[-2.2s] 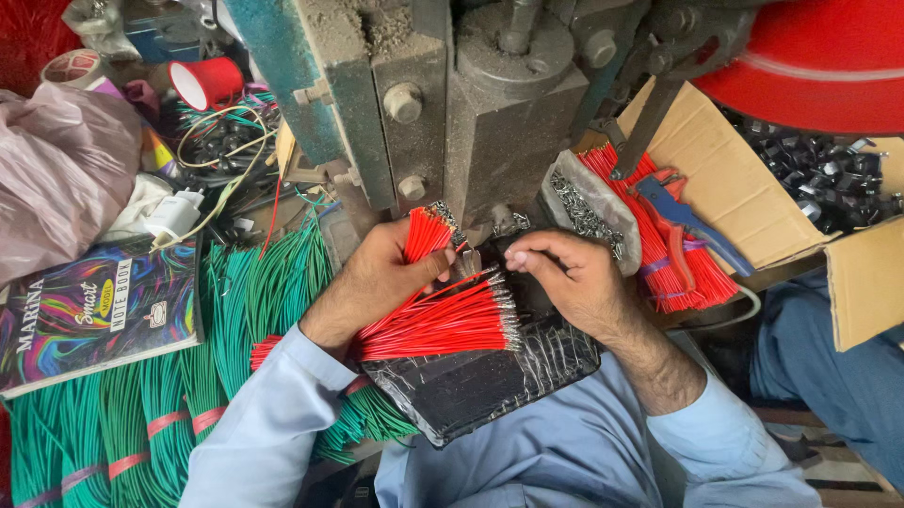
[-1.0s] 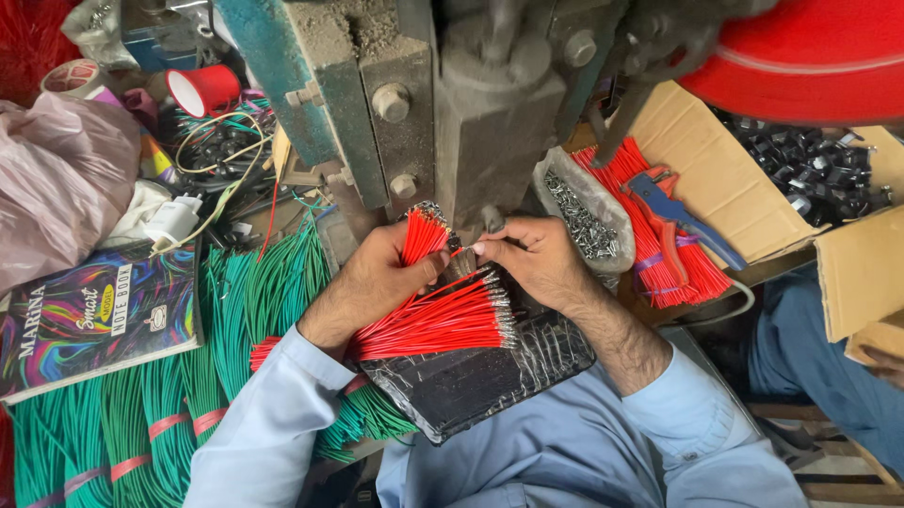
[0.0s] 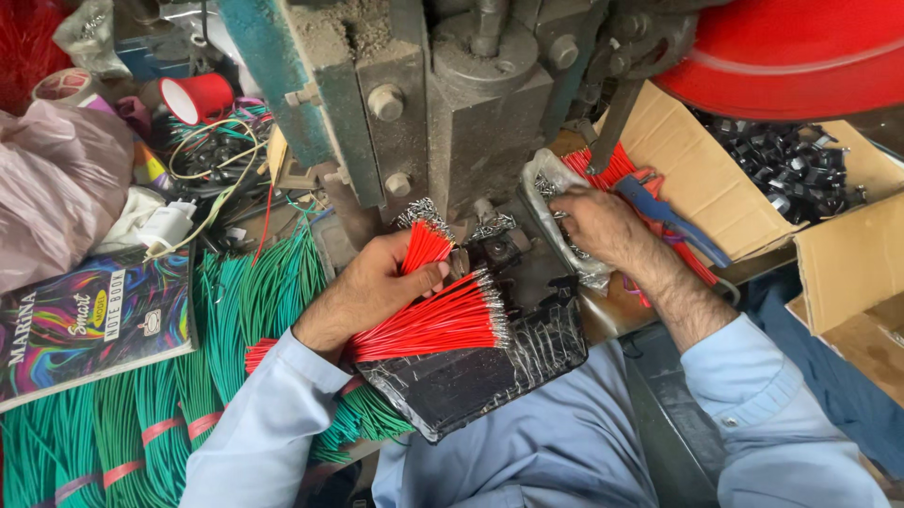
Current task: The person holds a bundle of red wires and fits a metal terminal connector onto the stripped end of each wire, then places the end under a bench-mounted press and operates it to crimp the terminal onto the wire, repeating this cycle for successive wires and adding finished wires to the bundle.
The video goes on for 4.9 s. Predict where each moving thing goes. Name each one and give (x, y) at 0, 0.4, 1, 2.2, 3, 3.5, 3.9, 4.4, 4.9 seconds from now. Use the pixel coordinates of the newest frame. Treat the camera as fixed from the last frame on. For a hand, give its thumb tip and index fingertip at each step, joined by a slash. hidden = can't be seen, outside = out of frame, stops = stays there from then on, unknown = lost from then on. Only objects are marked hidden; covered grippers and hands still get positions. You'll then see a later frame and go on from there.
small metal terminal: hidden hidden hidden hidden (523, 296) (539, 263) (476, 250) (467, 251) (465, 253)
right hand: (567, 221)/(549, 206) (575, 208)/(568, 199) (532, 315)/(527, 304) (548, 291)/(543, 283) (532, 309)/(534, 293) (548, 262)/(538, 255) (490, 250)/(484, 246) (483, 249)/(478, 248) (479, 255)/(475, 252)

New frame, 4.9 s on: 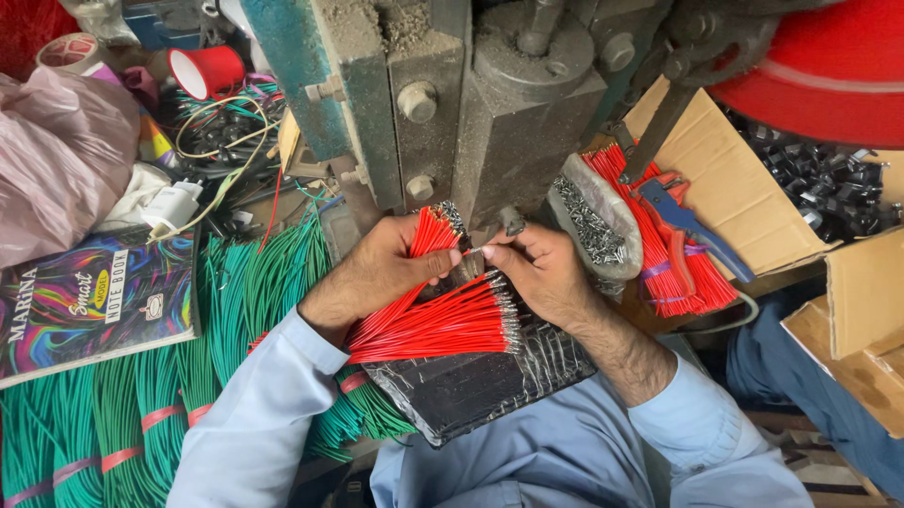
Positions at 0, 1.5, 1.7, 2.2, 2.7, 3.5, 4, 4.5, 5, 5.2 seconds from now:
small metal terminal: hidden hidden (540, 262) (489, 248) (488, 247) (482, 247) stops
right hand: (490, 253)/(486, 249) (550, 277)/(544, 272) (551, 261)/(542, 257) (509, 258)/(498, 248) (506, 249)/(498, 243) (494, 251)/(491, 246) stops

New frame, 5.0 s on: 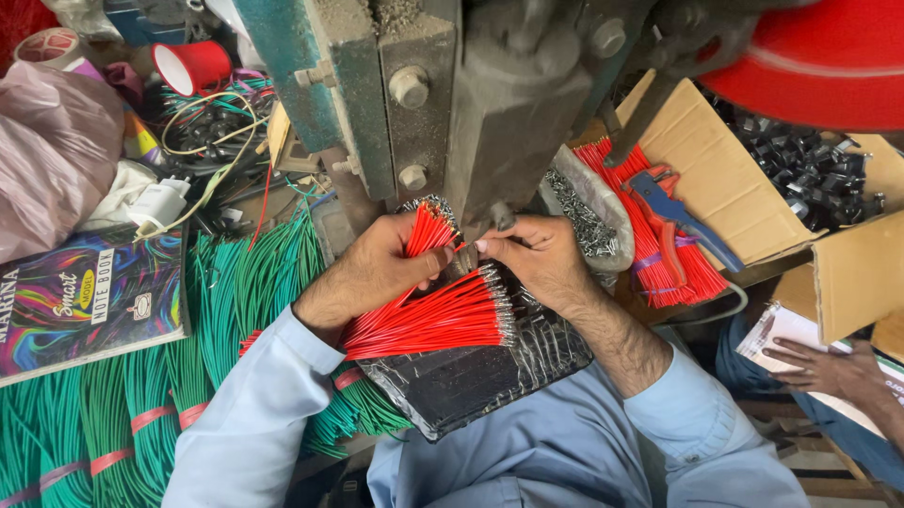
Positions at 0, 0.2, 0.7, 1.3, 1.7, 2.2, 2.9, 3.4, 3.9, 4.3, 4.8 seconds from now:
small metal terminal: hidden hidden hidden hidden hidden hidden hidden hidden (532, 292) (542, 257) (524, 250)
left hand: (447, 257)/(445, 261) (445, 257)/(447, 256) (456, 271)/(451, 260) (456, 262)/(456, 259) (452, 257)/(452, 253) (449, 257)/(451, 250) (447, 258)/(449, 250) (462, 274)/(463, 254) (465, 280)/(465, 252) (462, 267)/(460, 258) (461, 266)/(461, 257)
right hand: (485, 246)/(481, 241) (484, 246)/(482, 241) (516, 263)/(508, 255) (538, 274)/(536, 265) (503, 244)/(493, 234) (490, 245)/(488, 239) (485, 245)/(484, 243) (535, 269)/(528, 261) (541, 290)/(542, 281) (551, 260)/(549, 255) (536, 254)/(528, 245)

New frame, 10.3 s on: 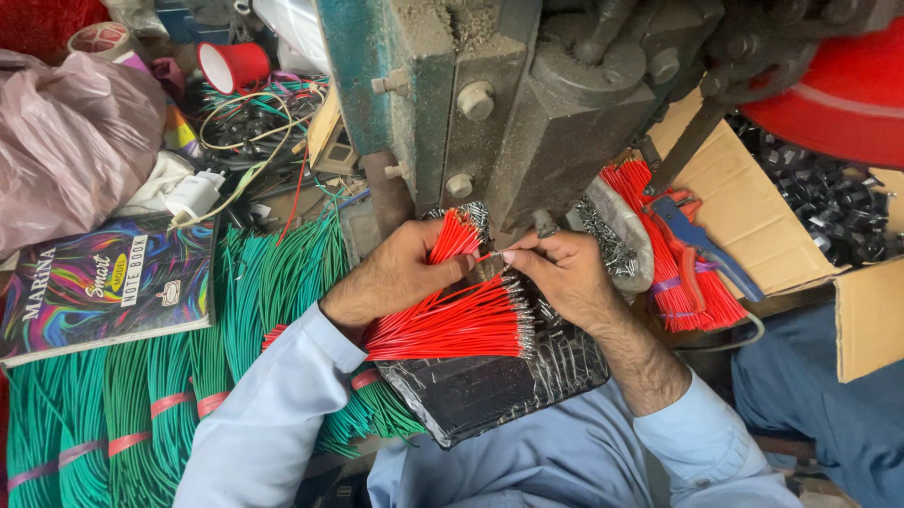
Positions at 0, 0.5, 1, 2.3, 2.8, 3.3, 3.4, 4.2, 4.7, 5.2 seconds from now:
left hand: (469, 265)/(476, 258) (464, 265)/(472, 257) (460, 263)/(468, 260) (463, 264)/(463, 263) (463, 262)/(465, 261) (466, 271)/(468, 270) (463, 266)/(467, 267) (466, 263)/(468, 263) (471, 264)/(470, 262) (479, 281)/(481, 257)
right hand: (511, 257)/(506, 252) (503, 256)/(502, 253) (500, 254)/(498, 249) (514, 253)/(507, 248) (500, 255)/(497, 249) (536, 293)/(527, 286) (536, 311)/(532, 300) (508, 254)/(504, 251) (501, 257)/(499, 255) (534, 287)/(524, 276)

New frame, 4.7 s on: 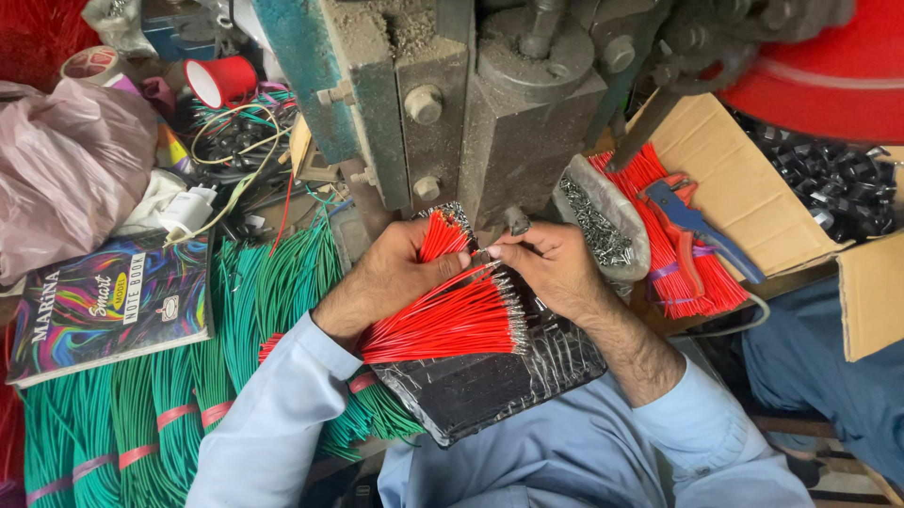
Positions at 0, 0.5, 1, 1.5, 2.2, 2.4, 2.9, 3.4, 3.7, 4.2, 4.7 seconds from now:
small metal terminal: hidden hidden (539, 278) (493, 248) (485, 250) (486, 248) (482, 252) hidden hidden hidden hidden
small metal terminal: hidden hidden hidden hidden hidden hidden hidden hidden hidden (552, 291) (499, 246)
left hand: (466, 261)/(466, 259) (474, 278)/(475, 254) (465, 270)/(467, 265) (465, 264)/(465, 263) (461, 260)/(461, 259) (461, 261)/(459, 262) (458, 260)/(458, 257) (466, 279)/(465, 266) (465, 263)/(466, 265) stops
right hand: (497, 252)/(495, 250) (531, 280)/(521, 270) (546, 279)/(538, 273) (505, 251)/(499, 247) (499, 249)/(491, 246) (501, 246)/(493, 243) (495, 252)/(489, 245) (521, 268)/(510, 261) (575, 303)/(564, 282) (559, 297)/(560, 283) (522, 251)/(513, 241)

